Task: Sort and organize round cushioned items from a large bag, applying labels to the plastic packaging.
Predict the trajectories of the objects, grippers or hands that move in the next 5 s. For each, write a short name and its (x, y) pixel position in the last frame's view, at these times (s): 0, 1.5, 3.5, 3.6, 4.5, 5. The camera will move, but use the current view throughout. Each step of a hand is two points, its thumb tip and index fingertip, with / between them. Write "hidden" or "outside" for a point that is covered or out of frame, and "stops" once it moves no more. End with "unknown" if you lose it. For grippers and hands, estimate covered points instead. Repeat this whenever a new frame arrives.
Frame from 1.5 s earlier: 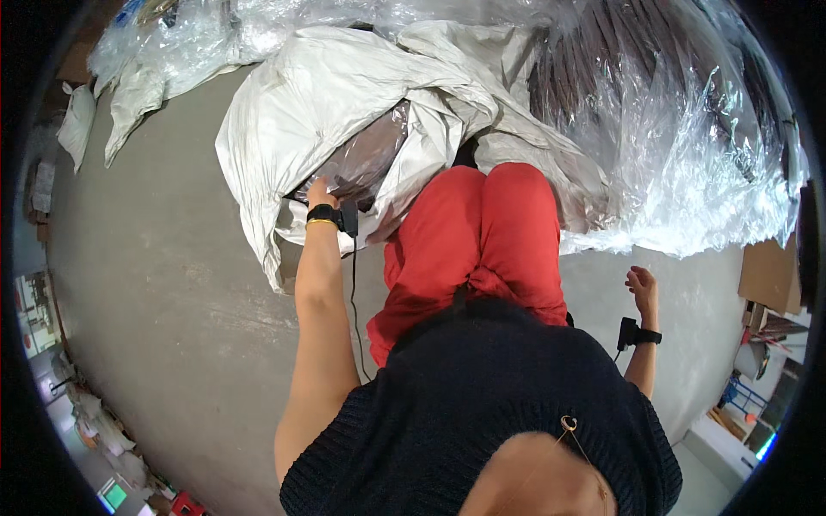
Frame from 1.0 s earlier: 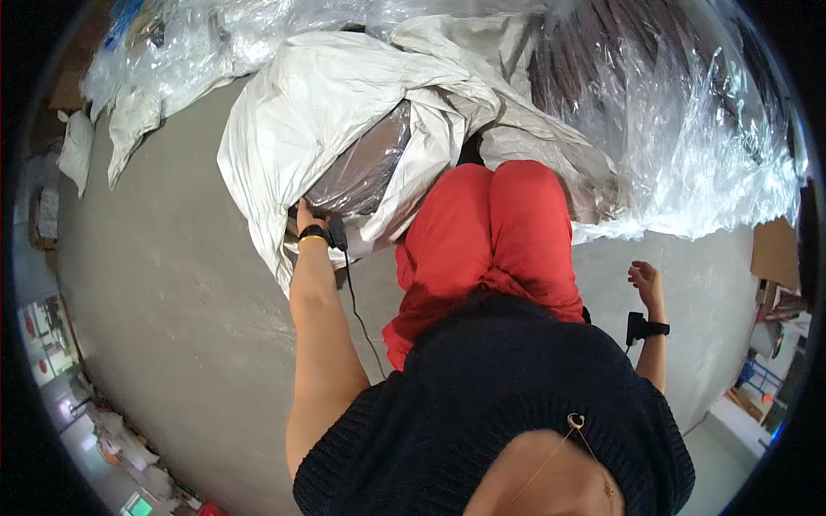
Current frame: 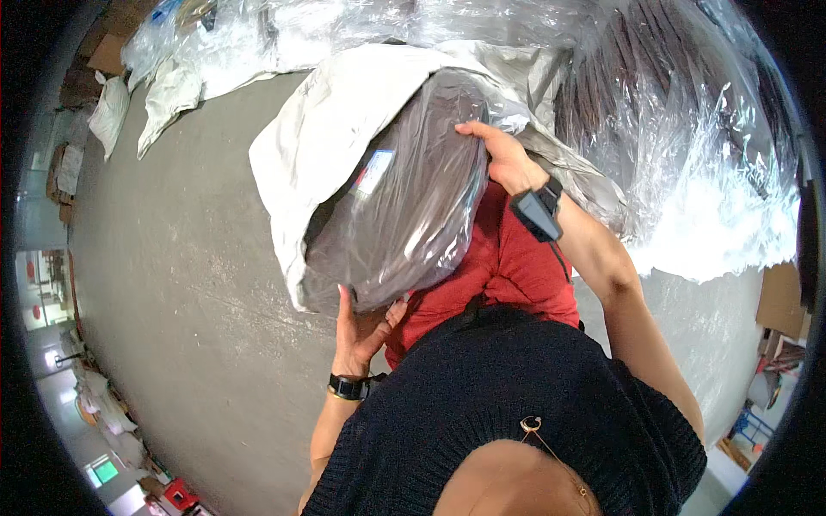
round brown cushion in clear plastic: (400, 200) (684, 139) (725, 352) (630, 216) (488, 106) (399, 23)
left hand: (339, 284)/(377, 278) outside (270, 232)/(289, 208) (290, 244)/(316, 204) (251, 267)/(246, 222) (184, 301)/(189, 234)

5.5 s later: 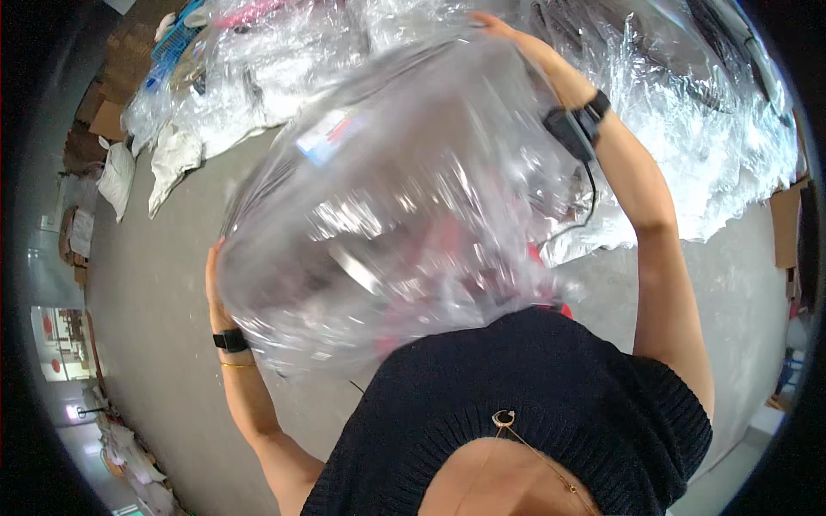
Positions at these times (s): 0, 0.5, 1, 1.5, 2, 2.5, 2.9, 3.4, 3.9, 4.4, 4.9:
round brown cushion in clear plastic: (381, 200) (342, 178) (425, 178) (366, 54) (364, 119) (360, 182) (352, 209) (419, 223) (415, 217) (427, 220) (427, 220)
white sheet of labels: hidden hidden hidden hidden hidden hidden (548, 157) (548, 157) (543, 146) (537, 135) (387, 189)
left hand: (231, 240)/(245, 234) (260, 271)/(271, 272) (343, 277)/(373, 272) (246, 244)/(254, 213) (186, 214)/(206, 191) (230, 284)/(268, 245) (287, 304)/(300, 288) (347, 315)/(333, 298) (362, 321)/(355, 298) (355, 392)/(362, 392) (356, 222)/(337, 189)
right hand: (485, 29)/(470, 29) (400, 58)/(393, 69) (443, 65)/(450, 64) (598, 53)/(589, 44) (563, 64)/(539, 81) (513, 123)/(500, 133) (502, 154)/(485, 162) (508, 161)/(506, 167) (522, 260)/(519, 250) (557, 146)/(560, 142) (413, 138)/(408, 135)

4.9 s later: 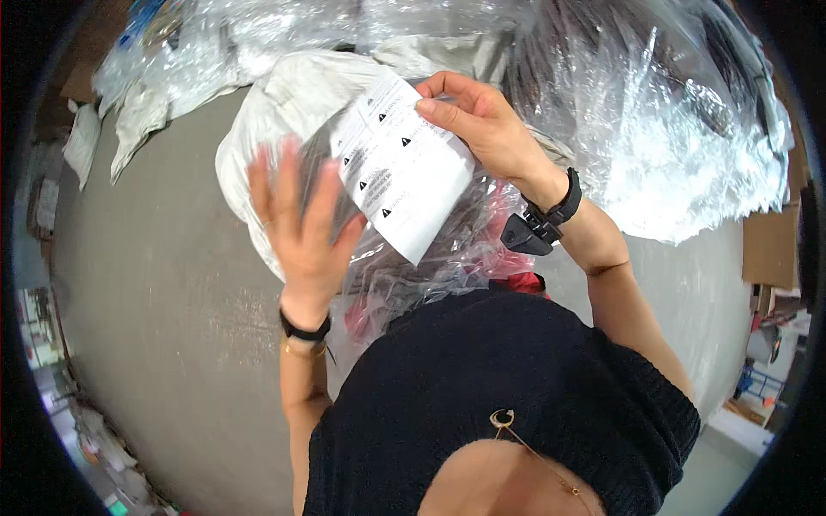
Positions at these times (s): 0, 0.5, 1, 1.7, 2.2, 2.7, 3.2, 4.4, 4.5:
white sheet of labels: (400, 165) (326, 217) (312, 254) (363, 210) (362, 205) (361, 214) (411, 162) (521, 134) (524, 128)
small white sticker label: hidden hidden (348, 60) (346, 151) (348, 139) (346, 160) (339, 150) stops
left hand: (345, 198)/(331, 159) (319, 217)/(328, 208) (282, 258)/(281, 247) (365, 263)/(370, 250) (353, 233)/(350, 231) (353, 242)/(342, 244) (315, 182)/(311, 182) (373, 242)/(372, 225) (366, 242)/(365, 226)
right hand: (426, 108)/(417, 104) (368, 219)/(348, 192) (366, 43)/(367, 48) (342, 147)/(349, 147) (345, 135)/(353, 136) (347, 158)/(357, 141) (358, 119)/(360, 154) (535, 162)/(533, 158) (535, 155)/(531, 156)

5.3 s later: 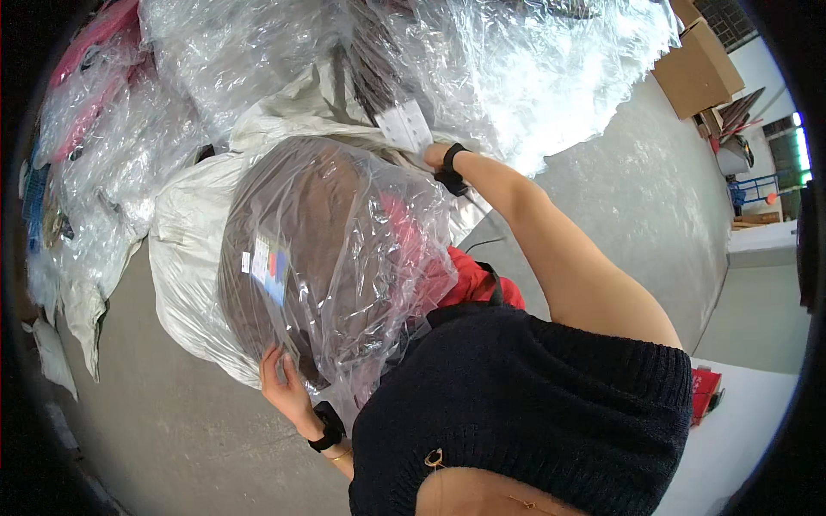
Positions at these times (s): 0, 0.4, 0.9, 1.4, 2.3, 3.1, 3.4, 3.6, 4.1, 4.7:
round brown cushion in clear plastic: (319, 255) (319, 255) (310, 264) (259, 221) outside outside outside outside outside outside
white sheet of labels: (405, 129) (387, 127) stops
small white sticker label: (246, 262) (246, 262) (245, 267) (174, 223) outside hidden hidden hidden hidden hidden
left hand: (288, 358)/(281, 352) (275, 368)/(268, 362) (283, 370)/(294, 358) (255, 344)/(261, 330) outside outside outside outside outside (474, 16)/outside
right hand: (420, 155)/(428, 156) (415, 153)/(428, 148) (340, 163)/(353, 181) (388, 150)/(376, 122) (630, 8)/outside (604, 9)/(601, 11) (582, 4)/(578, 1) (554, 4)/outside (620, 24)/(632, 23) (581, 29)/(572, 33)

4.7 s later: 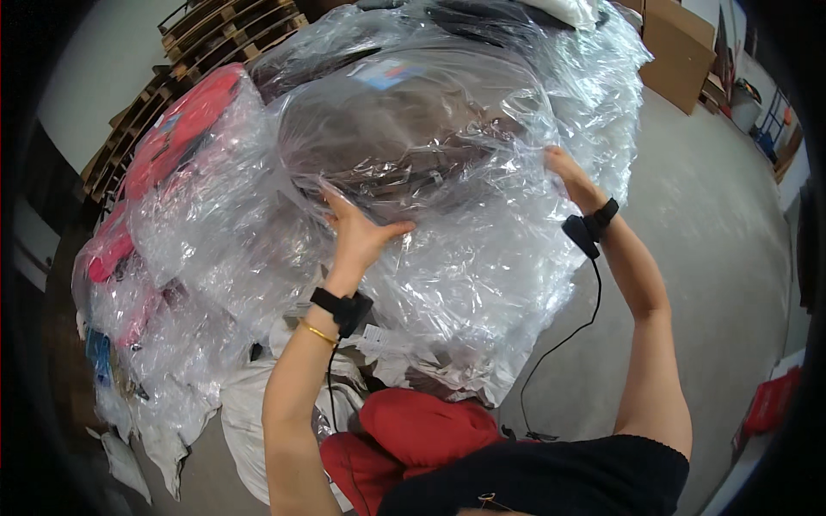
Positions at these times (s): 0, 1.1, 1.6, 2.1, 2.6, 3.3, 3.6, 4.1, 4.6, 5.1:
round brown cushion in clear plastic: (410, 132) (393, 116) stops
round brown cushion in clear plastic: hidden (333, 437) (333, 437) (341, 438) (329, 440) (283, 438) (304, 480) (331, 487) (226, 415) (208, 417)
left hand: (411, 222)/(326, 180) (315, 412)/(308, 397) (362, 465)/(362, 462) (362, 468)/(357, 467) (327, 471)/(328, 470) (269, 465)/(272, 460) outside outside outside/(266, 497) outside/(179, 513)
right hand: (537, 153)/(531, 160) (533, 321)/(530, 295) (519, 364)/(517, 353) (501, 377)/(499, 368) (504, 383)/(503, 375) (391, 459)/(385, 448) (314, 419)/(314, 434) (310, 482)/(307, 473) (394, 432)/(368, 391) (314, 378)/(294, 303)

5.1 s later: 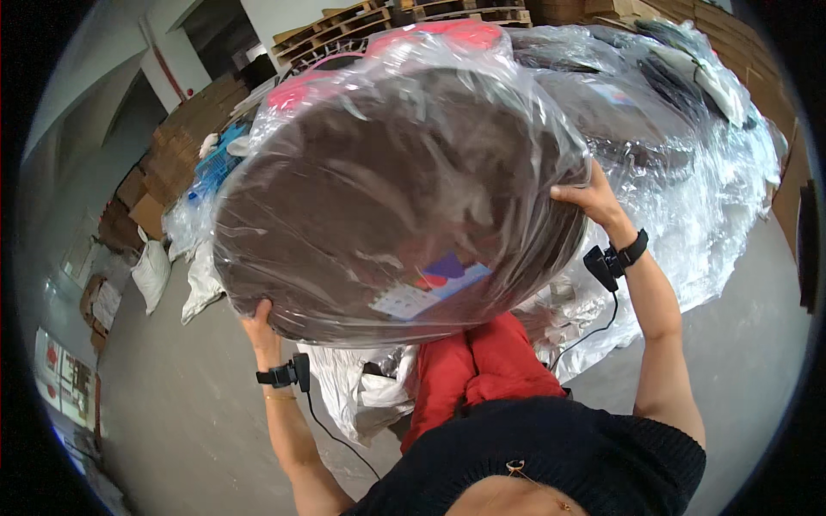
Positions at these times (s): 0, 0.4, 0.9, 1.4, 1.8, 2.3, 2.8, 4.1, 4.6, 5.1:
round brown cushion in clear plastic: (400, 206) (435, 210) (443, 213) (401, 218) (409, 221) (464, 231) (478, 221) (408, 316) (368, 297) (436, 381)
left hand: (265, 301)/(249, 279) (289, 269)/(261, 227) (277, 231)/(264, 186) (235, 213)/(224, 192) (230, 157)/(231, 140) (468, 132)/(442, 81) (408, 340)/(402, 332) (249, 321)/(272, 321) (295, 359)/(296, 352) (350, 416)/(366, 412)
right hand: (557, 189)/(558, 155) (594, 159)/(584, 125) (641, 86)/(636, 81) (618, 176)/(609, 157) (605, 225)/(600, 226) (594, 148)/(593, 102) (638, 168)/(637, 160) (526, 203)/(515, 197) (439, 209)/(436, 222) (500, 275)/(491, 280)

